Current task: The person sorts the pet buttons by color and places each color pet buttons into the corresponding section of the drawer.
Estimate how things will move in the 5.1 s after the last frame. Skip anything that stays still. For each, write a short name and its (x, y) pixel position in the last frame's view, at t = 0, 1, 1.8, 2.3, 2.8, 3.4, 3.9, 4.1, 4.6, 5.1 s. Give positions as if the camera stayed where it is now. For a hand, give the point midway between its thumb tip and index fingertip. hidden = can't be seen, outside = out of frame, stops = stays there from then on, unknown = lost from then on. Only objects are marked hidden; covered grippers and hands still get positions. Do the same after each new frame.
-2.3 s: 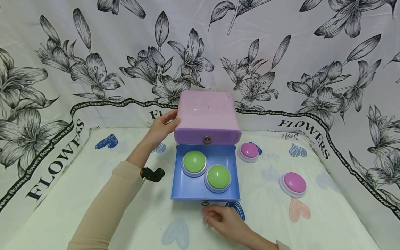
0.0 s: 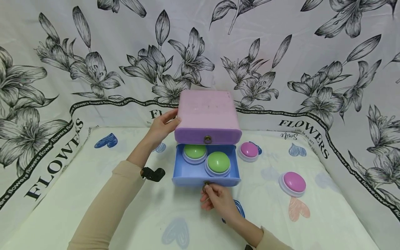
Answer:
blue drawer: (206, 167) (206, 159) (206, 152) stops
right hand: (199, 191) (197, 172) (197, 159) (197, 158) (198, 157) (197, 156) (198, 159) (201, 161) (202, 168) (196, 168)

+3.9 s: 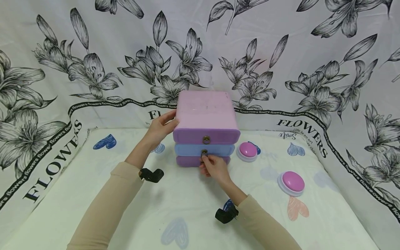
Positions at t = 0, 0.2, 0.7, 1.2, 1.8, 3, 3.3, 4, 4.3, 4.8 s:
purple drawer: (198, 162) (198, 162) (198, 162) (202, 160) (203, 160) (203, 163) (203, 165) (204, 169) (204, 172) (203, 175)
right hand: (197, 159) (199, 161) (200, 169) (195, 168) (195, 168) (196, 174) (196, 178) (197, 190) (197, 195) (197, 202)

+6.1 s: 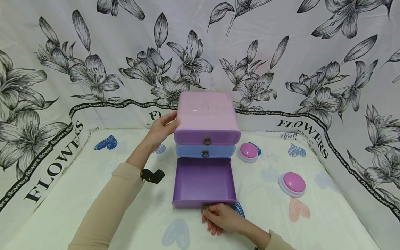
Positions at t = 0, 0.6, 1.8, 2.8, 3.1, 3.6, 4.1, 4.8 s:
pink pet button: (292, 184) (292, 184) (292, 184) (292, 184) (292, 184) (292, 182) (292, 182) (283, 175)
right hand: (199, 220) (198, 221) (223, 191) (275, 163) (288, 165) (293, 175) (292, 180) (282, 172)

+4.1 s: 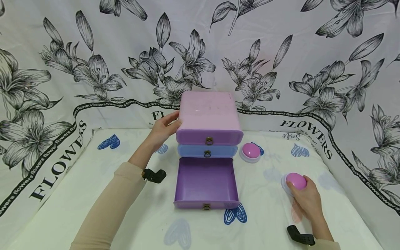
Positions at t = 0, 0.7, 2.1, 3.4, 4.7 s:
pink pet button: (295, 183) (286, 176) (229, 169) (195, 178) (194, 178)
right hand: (295, 181) (285, 173) (224, 166) (187, 176) (185, 174)

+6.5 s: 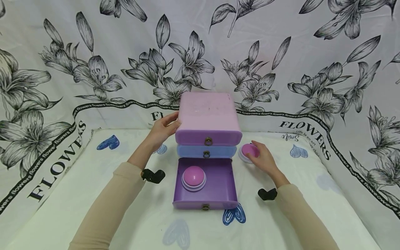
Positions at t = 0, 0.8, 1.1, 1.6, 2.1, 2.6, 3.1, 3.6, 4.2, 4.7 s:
pink pet button: (249, 153) (250, 153) (250, 153) (251, 155) (251, 160) (246, 164) (234, 171) (224, 175) (218, 181) (217, 183)
right hand: (246, 148) (248, 150) (249, 151) (250, 152) (249, 158) (244, 164) (231, 170) (220, 175) (214, 181) (213, 183)

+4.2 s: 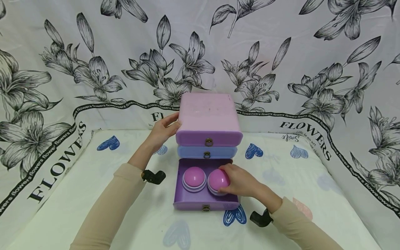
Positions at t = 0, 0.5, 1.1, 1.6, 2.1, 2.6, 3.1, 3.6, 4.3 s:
right hand: (214, 182) (213, 183) (214, 182) (212, 181) (211, 181) (209, 200) (207, 222) (207, 218) (201, 221)

